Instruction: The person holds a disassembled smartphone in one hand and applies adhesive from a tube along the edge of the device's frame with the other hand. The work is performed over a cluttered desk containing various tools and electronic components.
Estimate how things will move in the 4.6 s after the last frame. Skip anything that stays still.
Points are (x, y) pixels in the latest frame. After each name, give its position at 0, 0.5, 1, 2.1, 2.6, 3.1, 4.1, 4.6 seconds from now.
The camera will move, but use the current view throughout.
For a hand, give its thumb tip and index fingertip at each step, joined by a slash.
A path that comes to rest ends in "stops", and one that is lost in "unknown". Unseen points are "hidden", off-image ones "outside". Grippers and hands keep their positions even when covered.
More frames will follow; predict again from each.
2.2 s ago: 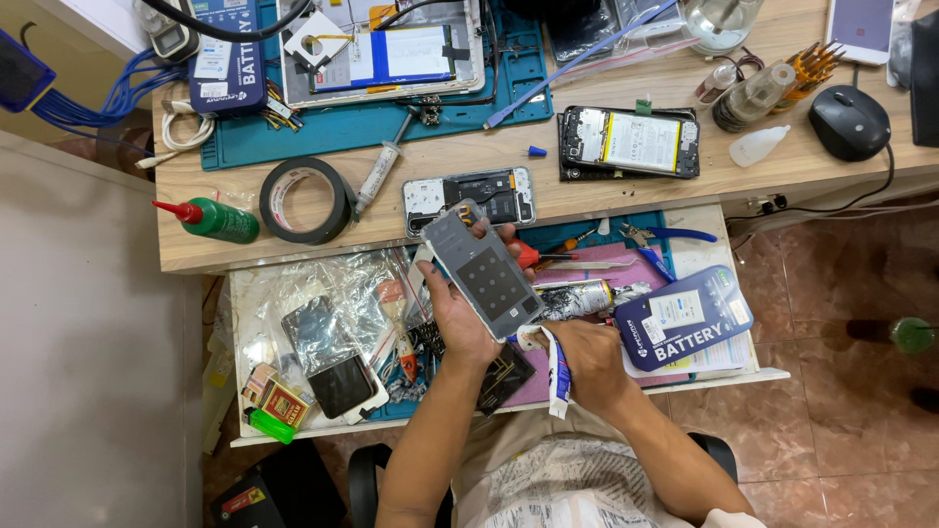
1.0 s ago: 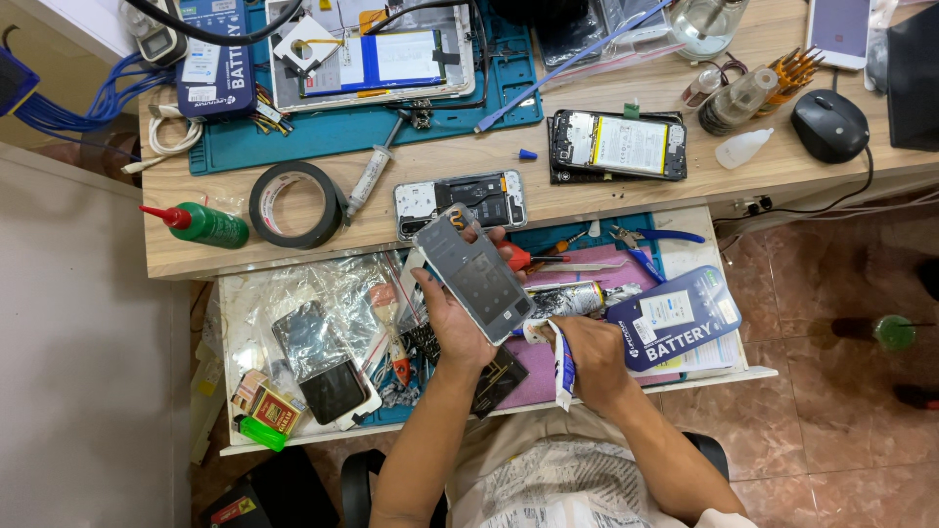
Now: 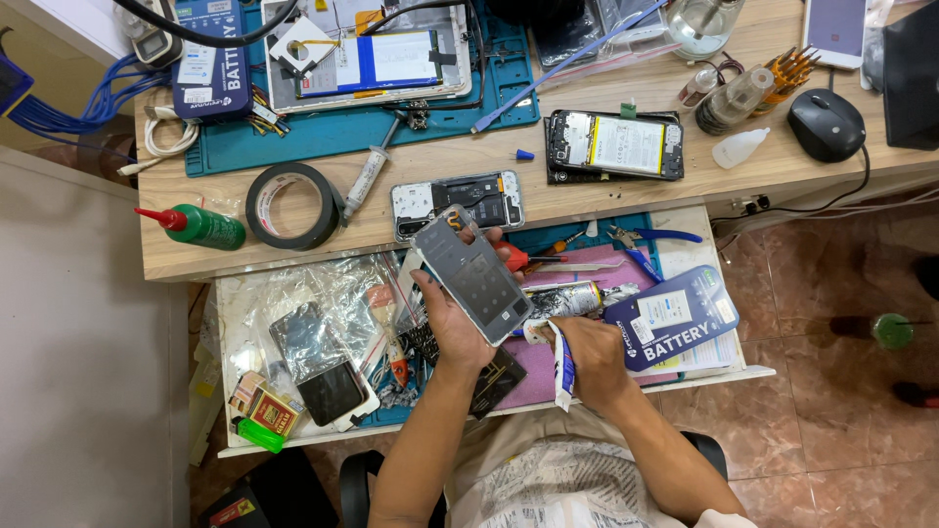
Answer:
right hand: (546, 337)/(542, 338) (548, 334)/(548, 335) (550, 333)/(550, 335) (552, 333)/(552, 333) (550, 329)/(551, 331) (547, 332)/(550, 332) (555, 327)/(555, 327) (559, 330)/(558, 324)

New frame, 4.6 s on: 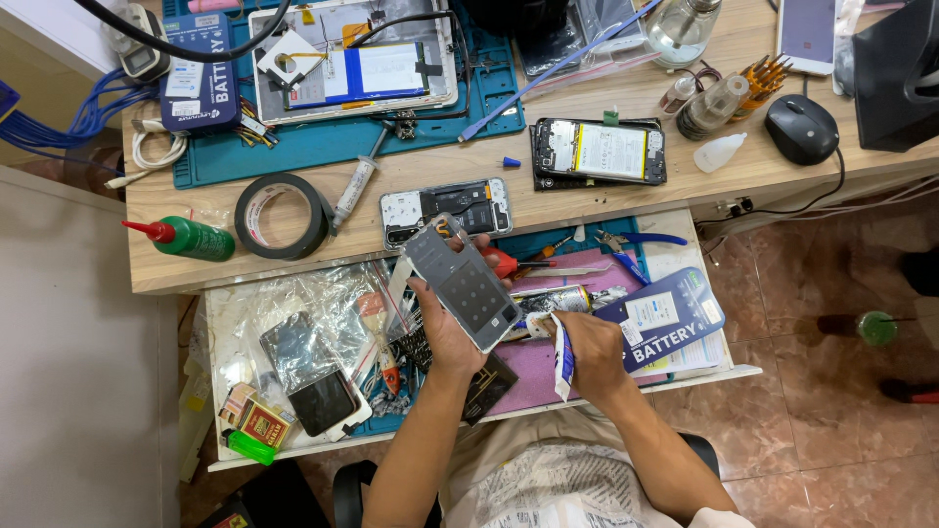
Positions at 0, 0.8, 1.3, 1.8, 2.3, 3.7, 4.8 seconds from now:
white and blue adhesive tube: (558, 342) (587, 322) (582, 315) (580, 314) (572, 320) (568, 316) (562, 317)
right hand: (549, 336)/(548, 330) (560, 325)/(554, 305) (602, 304)/(575, 359) (606, 303)/(551, 304) (584, 309)/(558, 329) (572, 305)/(550, 287) (575, 312)/(557, 310)

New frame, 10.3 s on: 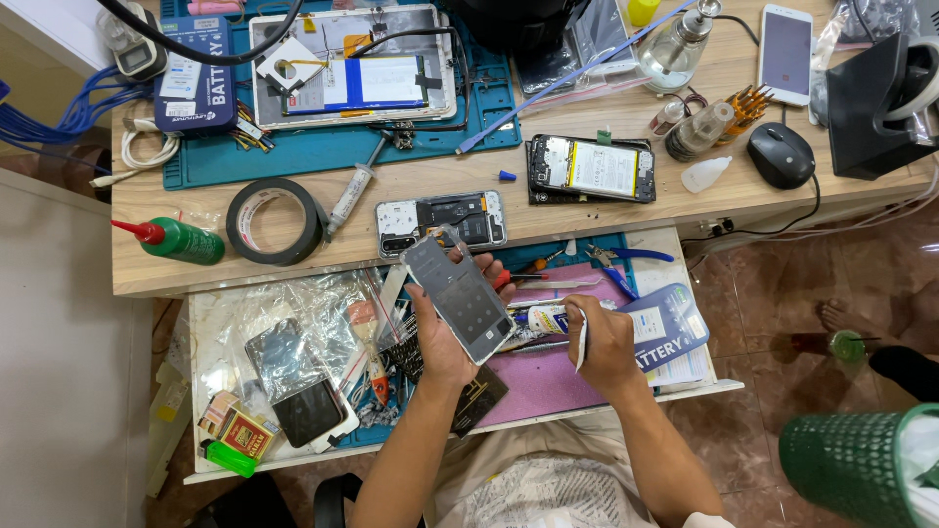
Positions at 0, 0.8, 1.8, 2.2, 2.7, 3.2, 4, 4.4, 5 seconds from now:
white and blue adhesive tube: (560, 320) (554, 316) (552, 310) (552, 307) (553, 307) (555, 308) (550, 301) stops
right hand: (574, 318)/(564, 316) (566, 313)/(558, 311) (566, 306)/(557, 305) (563, 303)/(557, 302) (565, 304)/(558, 303) (567, 304)/(559, 303) (559, 295)/(555, 297) stops

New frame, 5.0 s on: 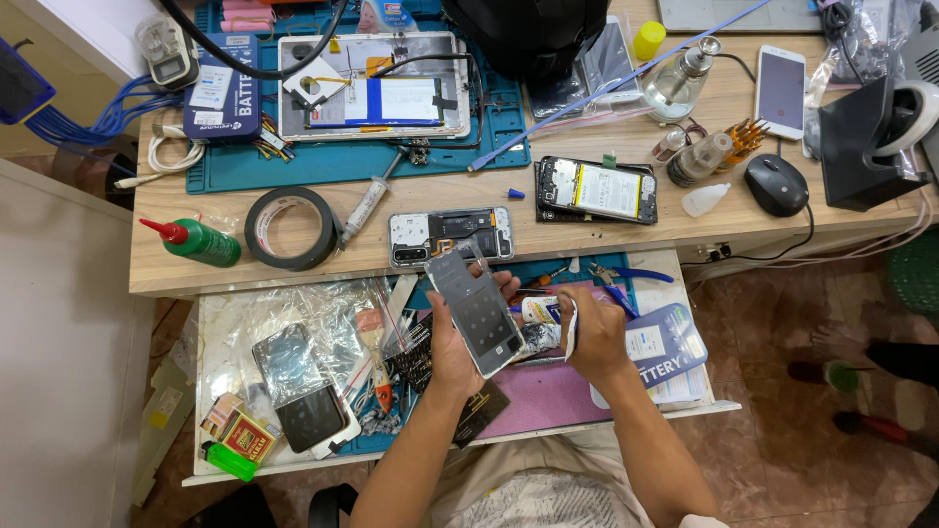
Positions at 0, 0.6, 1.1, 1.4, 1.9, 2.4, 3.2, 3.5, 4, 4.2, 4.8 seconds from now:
gray smartphone panel: (474, 309) (475, 310) (475, 311) (474, 309) (473, 310) (476, 310) (478, 311) (476, 310) (491, 319) (495, 322) (498, 327)
white and blue adhesive tube: (555, 311) (557, 314) (558, 316) (558, 317) (558, 320) (556, 311) (554, 307) (567, 302) (548, 282) (526, 269) (515, 262)
left hand: (429, 301)/(485, 273) (431, 302)/(485, 274) (430, 302)/(483, 273) (429, 301)/(484, 273) (428, 303)/(478, 276) (431, 301)/(485, 274) (435, 301)/(487, 275) (423, 302)/(485, 274) (455, 294)/(511, 279) (456, 298)/(513, 286) (456, 296)/(521, 287)
right hand: (565, 306)/(559, 306) (566, 308)/(561, 307) (566, 310)/(562, 310) (570, 314)/(564, 313) (569, 316)/(563, 315) (563, 304)/(561, 306) (559, 301)/(557, 299) (557, 308)/(548, 299) (541, 291)/(520, 285) (525, 272)/(504, 249) (520, 269)/(500, 277)

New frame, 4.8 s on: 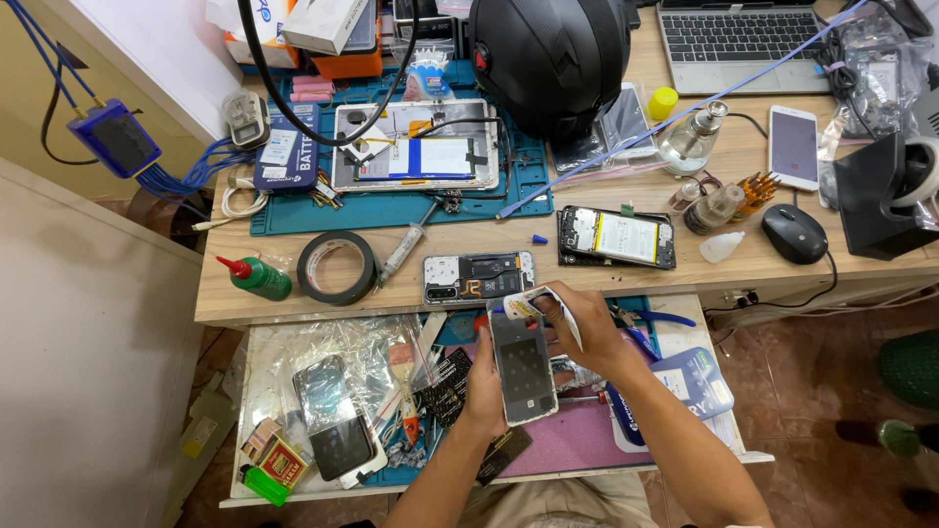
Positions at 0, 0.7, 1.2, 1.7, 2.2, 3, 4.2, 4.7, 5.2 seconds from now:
right hand: (543, 307)/(525, 314) (538, 307)/(545, 310) (536, 307)/(543, 304) (534, 309)/(541, 304) (534, 312)/(545, 309) (544, 301)/(548, 305) (550, 302)/(555, 308) stops

